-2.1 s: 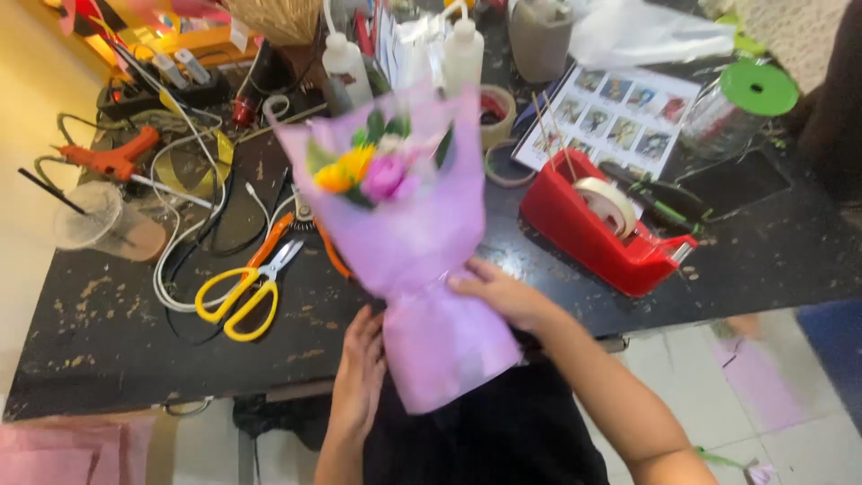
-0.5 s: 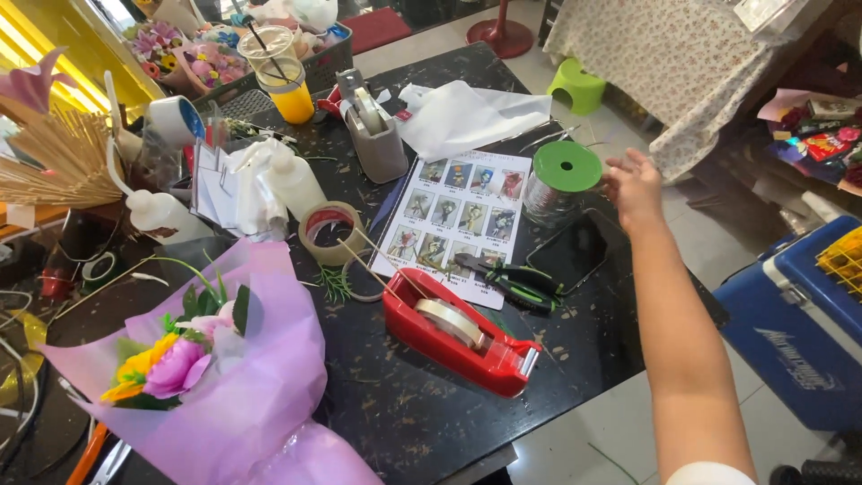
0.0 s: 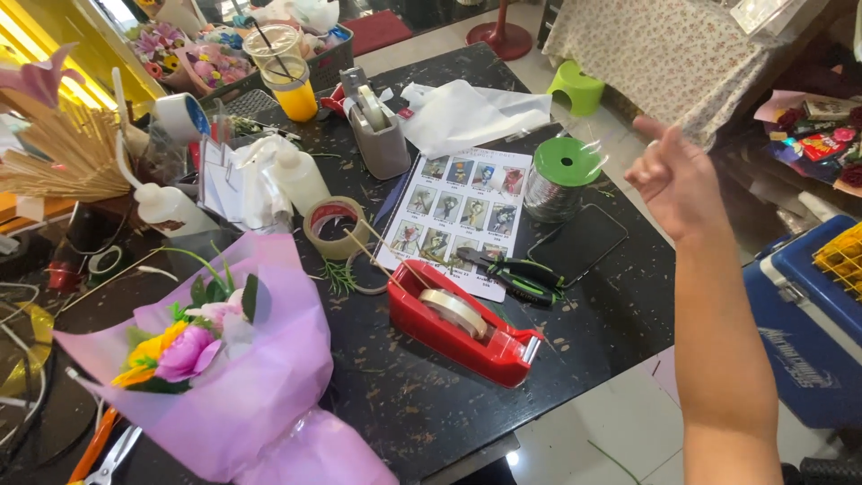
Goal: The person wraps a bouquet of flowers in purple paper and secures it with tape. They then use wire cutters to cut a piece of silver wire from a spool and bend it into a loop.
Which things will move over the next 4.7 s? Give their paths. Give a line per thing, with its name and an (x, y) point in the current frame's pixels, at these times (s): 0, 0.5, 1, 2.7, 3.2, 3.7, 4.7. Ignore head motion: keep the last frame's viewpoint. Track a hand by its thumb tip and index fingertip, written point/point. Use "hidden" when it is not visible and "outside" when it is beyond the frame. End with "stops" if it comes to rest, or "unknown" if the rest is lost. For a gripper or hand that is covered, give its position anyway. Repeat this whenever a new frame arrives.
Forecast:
strand of silver wire: (599, 151) (531, 219) (522, 294) (410, 320) (443, 228) (608, 216) (631, 149)
right hand: (669, 127)/(638, 125) (558, 212)/(531, 213) (471, 393)/(480, 377) (572, 281)/(568, 289) (655, 189)/(654, 190) (696, 191)/(710, 173) (623, 171)/(617, 172)

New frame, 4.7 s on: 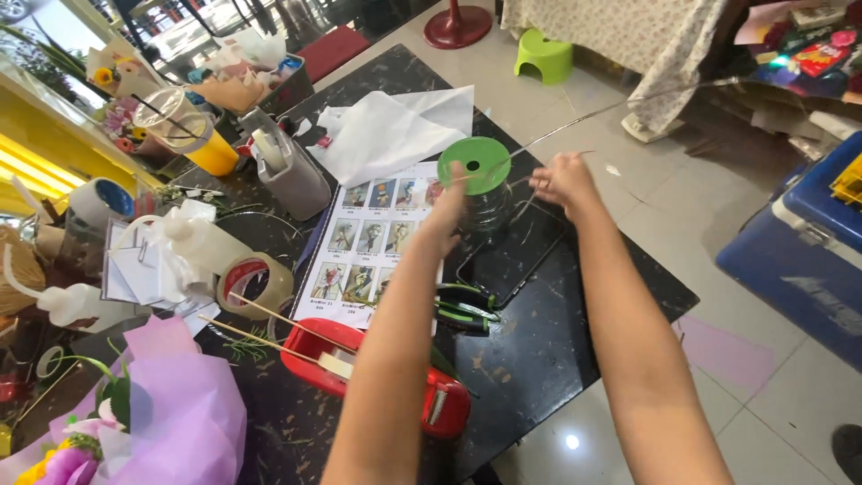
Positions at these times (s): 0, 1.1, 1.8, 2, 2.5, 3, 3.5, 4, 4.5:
flower bouquet in purple paper: (155, 431) (155, 431) (155, 431) (155, 431) (155, 431) outside outside outside outside
green spool of silver wire: (477, 182) (467, 219) (311, 266) (135, 475) outside outside outside outside outside
strand of silver wire: (566, 128) (537, 174) (574, 459) outside outside outside outside outside outside
left hand: (460, 166)/(456, 192) (466, 197)/(448, 224) (308, 258)/(339, 217) outside/(195, 366) outside outside outside outside outside
right hand: (562, 155)/(561, 155) (486, 170)/(496, 194) (345, 234)/(322, 218) (234, 397)/(213, 358) outside/(134, 461) outside outside outside outside

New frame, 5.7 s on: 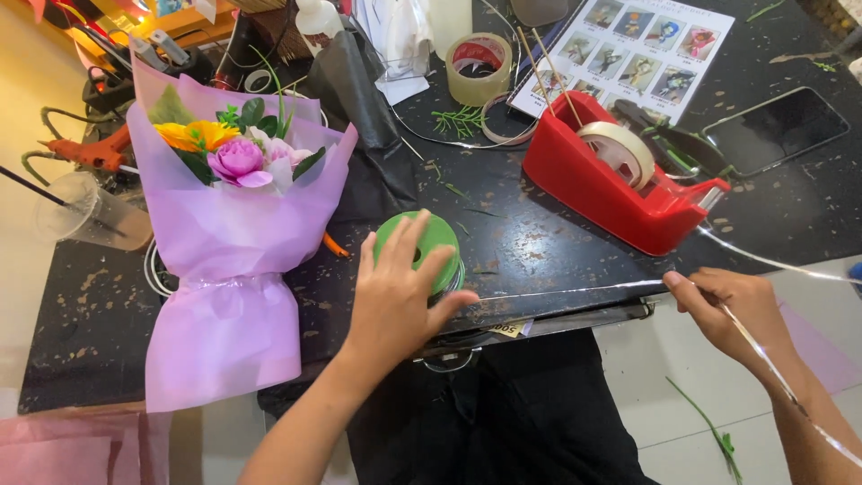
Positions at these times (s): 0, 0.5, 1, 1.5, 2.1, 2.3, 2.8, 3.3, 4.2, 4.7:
green spool of silver wire: (419, 259) (408, 255) (407, 255) (411, 253) (413, 255) (412, 255) (417, 275) (435, 265) (434, 271) (431, 264)
strand of silver wire: (646, 283) (674, 288) (725, 283) (577, 343) (771, 211) (760, 216) (766, 195) (767, 189) (718, 293) (770, 210)
left hand: (469, 291)/(443, 251) (352, 305)/(419, 277) (441, 287)/(383, 242) (441, 286)/(385, 239) (444, 286)/(383, 245) (443, 288)/(379, 243) (428, 319)/(392, 245) (429, 304)/(370, 223) (486, 322)/(441, 265) (476, 324)/(434, 259)
right hand: (671, 279)/(691, 321) (703, 279)/(712, 319) (800, 277)/(775, 267) (620, 470)/(588, 425) (417, 348)/(432, 308) (420, 340)/(427, 313) (474, 304)/(470, 302) (476, 288)/(472, 260) (485, 274)/(466, 255) (492, 275)/(508, 277)

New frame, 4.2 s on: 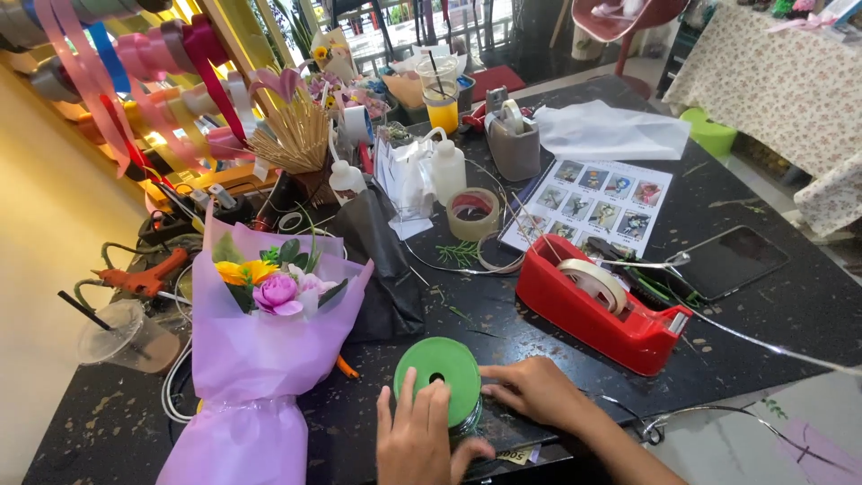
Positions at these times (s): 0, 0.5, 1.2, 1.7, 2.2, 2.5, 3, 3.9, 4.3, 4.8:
strand of silver wire: (700, 408) (726, 329) (732, 351) (556, 292) (536, 322) (538, 309) (487, 324) (452, 277) (483, 391) (480, 296)
left hand: (489, 439)/(445, 382) (480, 441)/(439, 376) (493, 420)/(468, 385) (484, 420)/(459, 381) (482, 445)/(448, 387) (424, 420)/(447, 403) (439, 417)/(455, 385) (484, 443)/(429, 392) (400, 411)/(409, 415) (410, 412)/(433, 395)
right hand: (487, 391)/(468, 372) (493, 391)/(508, 394) (498, 386)/(502, 386) (490, 394)/(500, 390) (488, 391)/(490, 387) (508, 368)/(514, 367) (505, 373)/(519, 371) (492, 373)/(499, 369) (500, 382)/(507, 382) (493, 390)/(510, 389)

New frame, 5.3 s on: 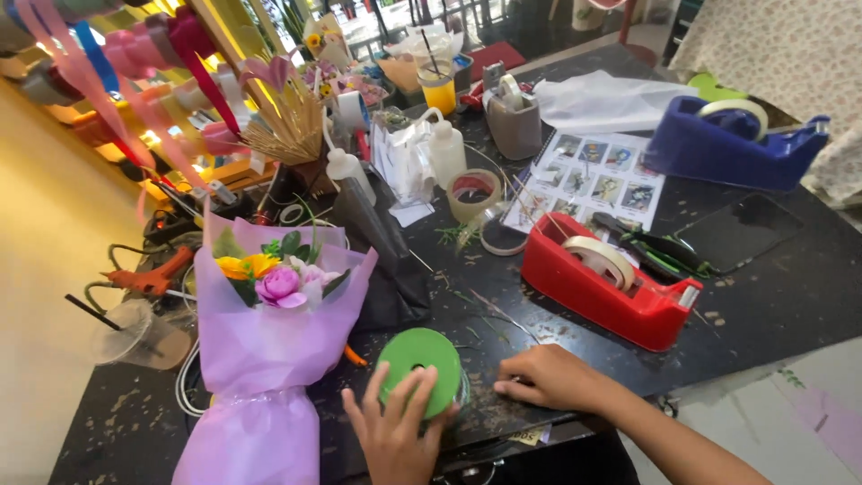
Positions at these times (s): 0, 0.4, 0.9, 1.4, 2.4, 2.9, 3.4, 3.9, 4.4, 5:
green spool of silver wire: (422, 379) (449, 389) (454, 386) (448, 384) (442, 371) (441, 359) (450, 355) (442, 363) (436, 340) (425, 345)
strand of silver wire: (498, 310) (512, 296) (543, 295) (468, 295) (430, 273) (426, 272) (455, 265) (492, 275) (481, 267) (505, 261)
left hand: (454, 406)/(436, 379) (485, 447)/(437, 400) (458, 449)/(442, 384) (406, 409)/(441, 383) (429, 404)/(437, 376) (447, 378)/(441, 354) (477, 400)/(447, 363) (468, 400)/(435, 368) (475, 354)/(474, 365) (490, 337)/(485, 324)
right hand: (496, 391)/(514, 394) (501, 393)/(515, 395) (516, 399)/(534, 400) (512, 394)/(523, 396) (479, 375)/(482, 361) (480, 377)/(486, 373) (489, 364)/(497, 348) (484, 376)/(505, 354) (473, 369)/(467, 367) (512, 327)/(487, 336)

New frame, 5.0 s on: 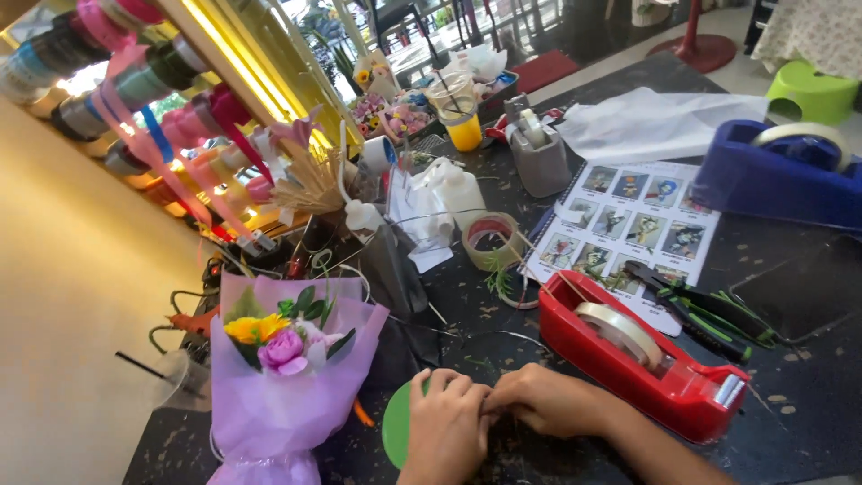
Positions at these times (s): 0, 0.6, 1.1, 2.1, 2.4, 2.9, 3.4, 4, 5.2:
green spool of silver wire: (420, 424) (417, 426) (417, 428) (415, 425) (414, 424) (413, 425) (415, 426) (417, 426) (444, 435)
strand of silver wire: (505, 334) (479, 337) (499, 420) (502, 432) (497, 423) (493, 426) (493, 428) (464, 335) (474, 351)
left hand: (492, 417)/(487, 402) (490, 416)/(481, 416) (490, 425)/(485, 419) (486, 434)/(484, 433) (486, 431)/(482, 429) (485, 430)/(480, 437) (488, 437)/(483, 438) (486, 427)/(479, 427) (459, 480)/(458, 402)
right hand: (510, 412)/(481, 423) (492, 414)/(496, 413) (503, 423)/(512, 431) (515, 429)/(510, 436) (503, 435)/(499, 421) (498, 421)/(497, 424) (501, 417)/(502, 425) (483, 418)/(468, 386) (476, 434)/(479, 431)

